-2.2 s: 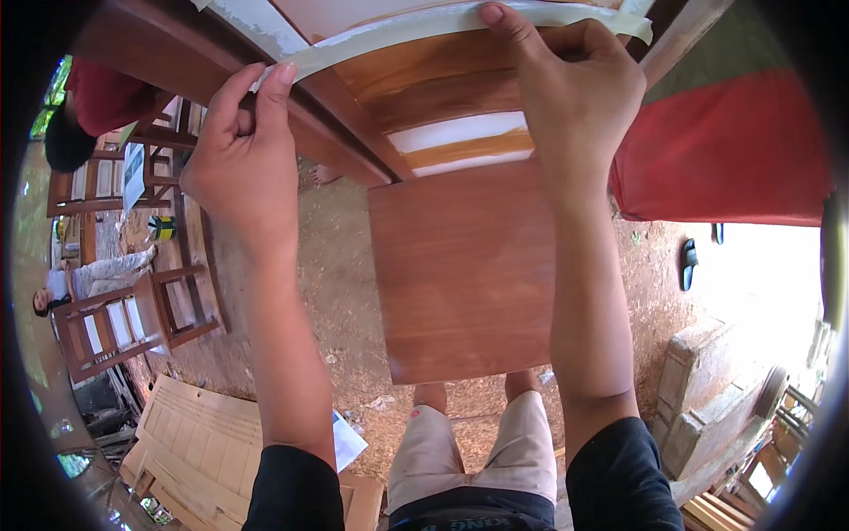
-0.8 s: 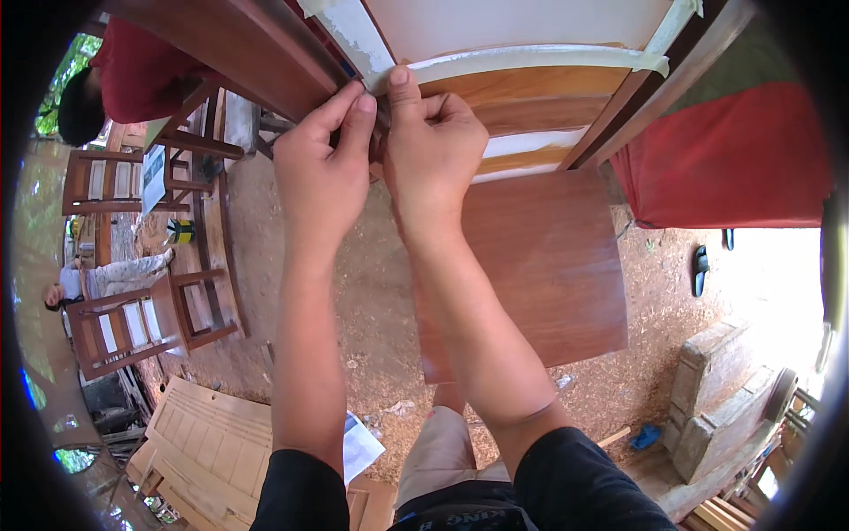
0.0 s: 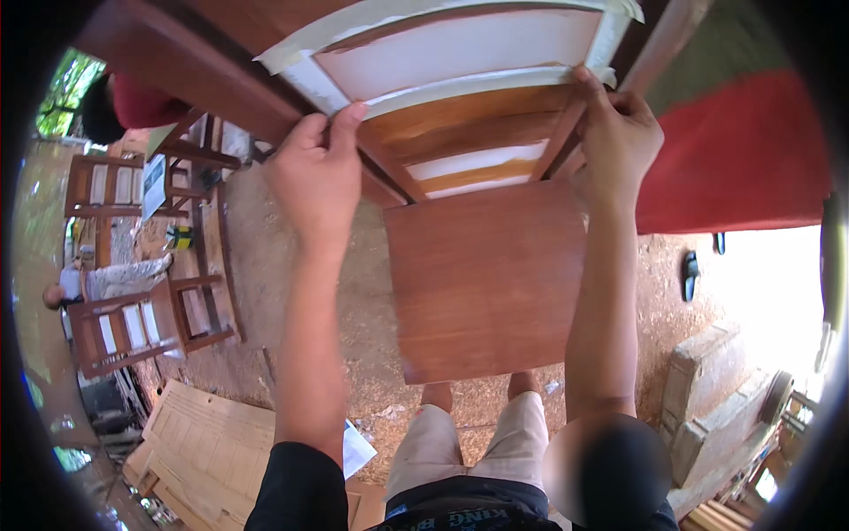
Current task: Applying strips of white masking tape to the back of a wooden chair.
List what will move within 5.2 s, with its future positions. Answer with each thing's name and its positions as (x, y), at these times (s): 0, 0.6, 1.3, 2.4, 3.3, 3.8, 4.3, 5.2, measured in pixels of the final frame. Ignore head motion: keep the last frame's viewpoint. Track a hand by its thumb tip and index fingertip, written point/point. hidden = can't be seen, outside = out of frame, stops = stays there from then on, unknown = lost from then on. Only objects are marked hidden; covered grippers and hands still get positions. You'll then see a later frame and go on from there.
white masking tape strip: (431, 4) (431, 4) (431, 4) outside outside (339, 120) (435, 91) (454, 5)
left hand: (360, 102)/(338, 139) (352, 91)/(341, 133) (343, 79)/(343, 104) (277, 72)/(265, 64) (278, 64)/(269, 69) (294, 76)/(278, 80) (242, 84)/(232, 90) (286, 57)/(273, 61)
right hand: (578, 67)/(597, 104) (503, 246)/(514, 270) (586, 134)/(590, 162) (649, 34)/(649, 31) (504, 224)/(507, 218) (439, 386)/(441, 387) (667, 187)/(684, 189) (627, 14)/(640, 24)

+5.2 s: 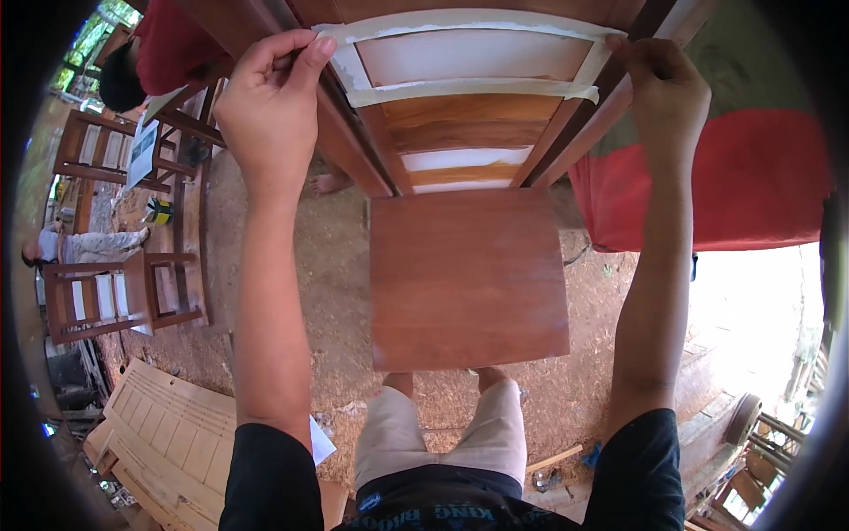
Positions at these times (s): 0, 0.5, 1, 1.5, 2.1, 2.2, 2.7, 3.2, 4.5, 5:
white masking tape strip: (471, 17) outside outside outside (356, 126) (407, 130) (425, 108) (470, 55) (485, 10) (465, 14)
left hand: (324, 35)/(310, 37) (326, 24)/(310, 26) (320, 23)/(304, 23) (313, 21)/(299, 22) (373, 33)/(347, 37) (401, 38)/(361, 43) outside (343, 22)/(320, 15) (349, 28)/(323, 30) (348, 30)/(313, 34)
right hand: (612, 40)/(623, 49) (610, 24)/(627, 41) (609, 22)/(624, 42) (611, 34)/(629, 51) (540, 152)/(560, 127) (460, 224)/(497, 152) (444, 198)/(440, 181) (618, 109)/(616, 97) (617, 33)/(623, 27) (615, 35)/(619, 26)

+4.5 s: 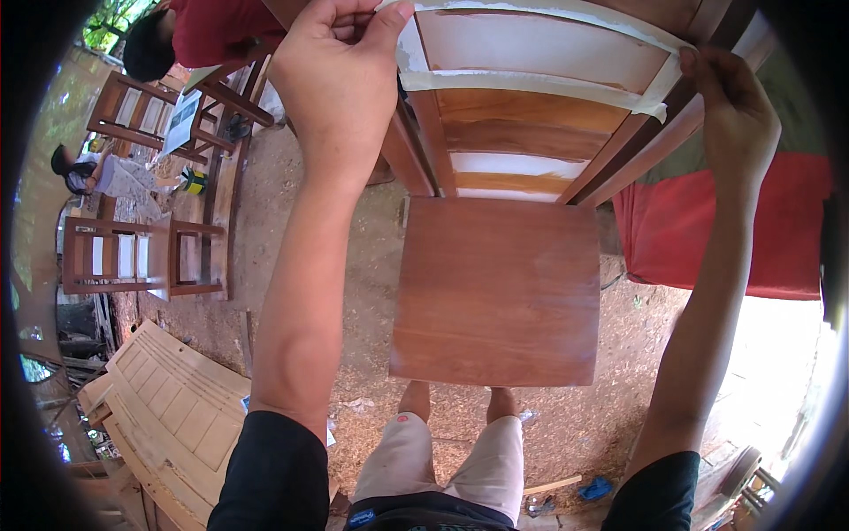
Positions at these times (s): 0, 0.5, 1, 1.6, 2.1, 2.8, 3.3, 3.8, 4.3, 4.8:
white masking tape strip: (554, 7) (542, 10) (546, 7) (549, 5) (548, 5) (565, 6) (561, 6) (563, 6) (580, 7) (548, 11)
left hand: (409, 2)/(379, 3) (408, 5)/(368, 6) (403, 11)/outside (514, 58)/(520, 19) (516, 63)/(520, 15) (553, 70)/(585, 29) (564, 73)/(606, 35) (602, 79)/(637, 41) (628, 79)/(650, 46) (477, 83)/(457, 10)
right hand: (689, 51)/(694, 47) (687, 53)/(690, 45) (678, 50)/(687, 59) (677, 51)/(683, 58) (679, 51)/(685, 56) (683, 44)/(689, 48) (670, 53)/(676, 59) (687, 50)/(697, 51) (693, 64)/(711, 77) (638, 87)/(688, 57)

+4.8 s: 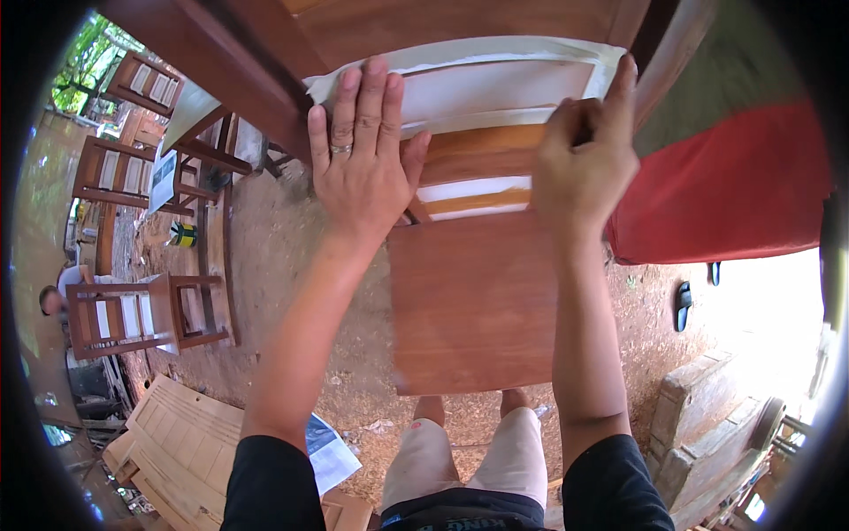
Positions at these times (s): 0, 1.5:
left hand: (423, 129)/(390, 69) (349, 276)/(339, 256)
right hand: (571, 104)/(619, 60) (493, 99)/(585, 76)

